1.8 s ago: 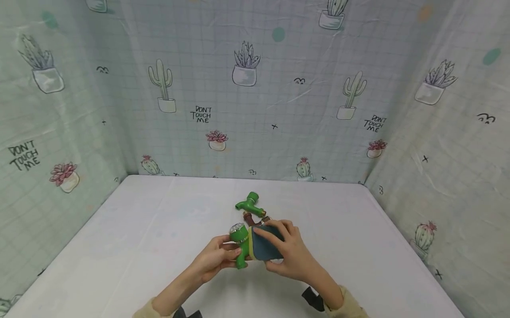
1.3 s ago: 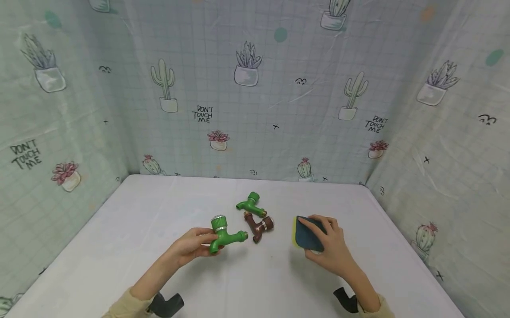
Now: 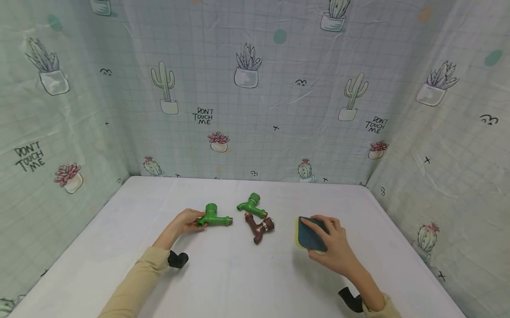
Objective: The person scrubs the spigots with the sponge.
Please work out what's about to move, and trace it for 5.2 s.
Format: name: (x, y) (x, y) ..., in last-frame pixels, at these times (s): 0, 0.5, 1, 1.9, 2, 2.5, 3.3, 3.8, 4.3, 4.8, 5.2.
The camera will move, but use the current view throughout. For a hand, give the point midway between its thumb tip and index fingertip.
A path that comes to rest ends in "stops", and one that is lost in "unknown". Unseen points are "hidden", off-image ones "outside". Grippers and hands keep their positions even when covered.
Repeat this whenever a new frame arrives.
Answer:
brown spigot: (259, 228) (259, 228) (259, 228) (259, 228) (259, 228) (265, 229) (269, 228) (248, 245) (246, 249) (241, 259) (245, 261)
blue and yellow sponge: (312, 234) (308, 237) (311, 239) (309, 238) (310, 237) (308, 239) (295, 236) (270, 241) (274, 239) (277, 239) (269, 244)
left hand: (203, 217) (197, 214) (189, 212) (265, 234) (267, 235) (268, 236) (262, 226) (249, 226) (241, 227) (238, 232) (241, 232)
right hand: (304, 236) (301, 238) (303, 241) (302, 240) (302, 240) (301, 241) (286, 239) (264, 244) (268, 243) (269, 243) (264, 248)

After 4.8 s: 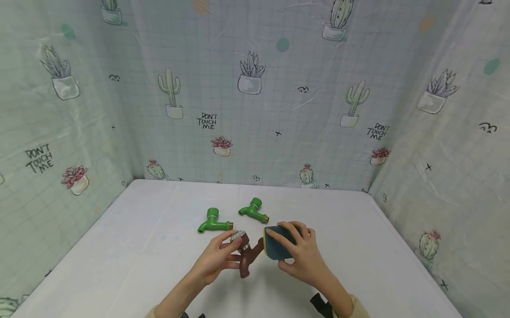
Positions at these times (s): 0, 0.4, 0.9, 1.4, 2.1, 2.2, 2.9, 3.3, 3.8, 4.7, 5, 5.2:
blue and yellow sponge: (279, 243) (271, 248) (276, 247) (285, 245) (284, 243) (283, 244) (275, 247) (268, 249) (265, 255) (288, 233) (268, 249) (281, 236)
right hand: (271, 246) (266, 252) (270, 254) (277, 250) (277, 250) (275, 251) (270, 254) (265, 256) (264, 260) (278, 240) (264, 256) (274, 244)

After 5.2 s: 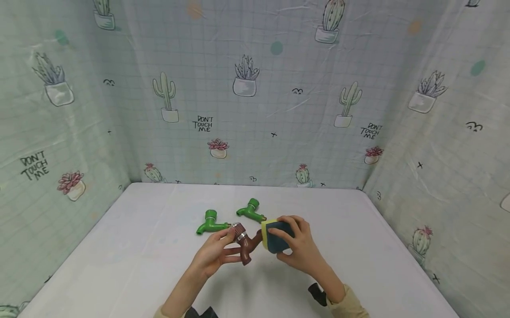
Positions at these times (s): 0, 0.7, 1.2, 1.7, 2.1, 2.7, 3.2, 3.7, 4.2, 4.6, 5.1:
brown spigot: (247, 245) (246, 243) (250, 247) (250, 236) (251, 239) (248, 238) (252, 246) (249, 242) (255, 242) (248, 241) (250, 225)
blue and yellow sponge: (277, 236) (285, 228) (288, 232) (271, 253) (268, 253) (267, 252) (287, 227) (285, 226) (279, 237) (269, 249) (267, 249)
right hand: (271, 244) (278, 233) (281, 238) (266, 260) (262, 261) (259, 259) (275, 231) (277, 231) (273, 241) (266, 253) (262, 252)

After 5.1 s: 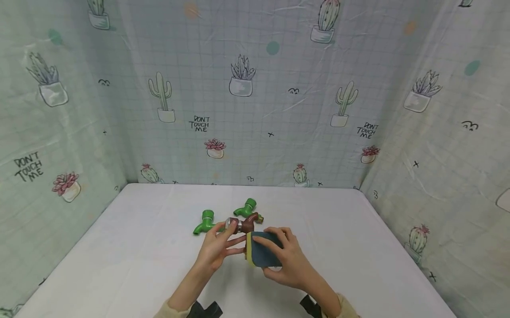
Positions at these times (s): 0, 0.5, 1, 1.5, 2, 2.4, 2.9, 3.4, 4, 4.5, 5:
brown spigot: (247, 225) (243, 224) (243, 235) (243, 234) (243, 233) (247, 234) (257, 251) (250, 244) (241, 242) (245, 235) (246, 238)
blue and yellow sponge: (264, 249) (262, 250) (283, 227) (276, 234) (275, 232) (289, 224) (284, 229) (275, 239) (284, 239) stops
left hand: (232, 222) (229, 222) (242, 238) (244, 237) (241, 235) (240, 236) (254, 250) (251, 243) (240, 234) stops
right hand: (258, 252) (258, 252) (278, 231) (271, 240) (273, 238) (282, 229) (276, 235) (269, 242) (277, 242) stops

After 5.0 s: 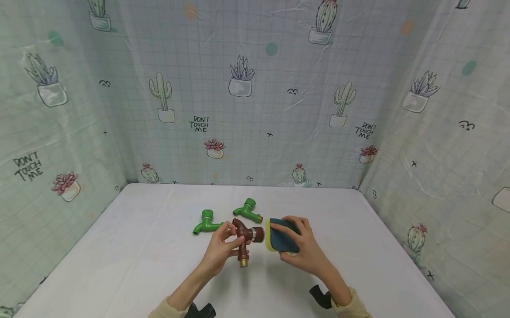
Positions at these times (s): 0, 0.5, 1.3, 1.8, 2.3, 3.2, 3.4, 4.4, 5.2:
brown spigot: (245, 237) (244, 237) (244, 239) (244, 240) (246, 250) (251, 253) (247, 247) (244, 246) (243, 239)
blue and yellow sponge: (282, 235) (282, 228) (273, 234) (275, 233) (268, 239) (281, 225) (281, 225) (277, 230) (272, 232)
left hand: (239, 236) (241, 234) (239, 234) (239, 235) (247, 240) (253, 245) (248, 241) (243, 242) (241, 234)
right hand: (273, 240) (272, 234) (266, 240) (267, 240) (262, 249) (274, 236) (272, 232) (269, 235) (265, 238)

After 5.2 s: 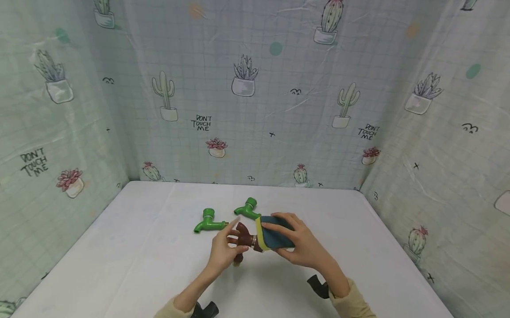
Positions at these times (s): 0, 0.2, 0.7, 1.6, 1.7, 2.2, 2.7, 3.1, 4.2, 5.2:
brown spigot: (245, 238) (246, 238) (245, 237) (218, 233) (215, 233) (211, 242) stops
blue and yellow sponge: (274, 232) (272, 238) (275, 236) (292, 239) (292, 238) (290, 239) (288, 238) (289, 238) (293, 244) (300, 241)
left hand: (243, 234) (247, 239) (246, 238) (214, 230) (208, 229) (201, 239) (196, 241) (192, 247) (229, 209) (257, 214)
right hand: (267, 238) (264, 242) (267, 239) (282, 242) (282, 242) (281, 243) (279, 242) (280, 242) (283, 247) (289, 244)

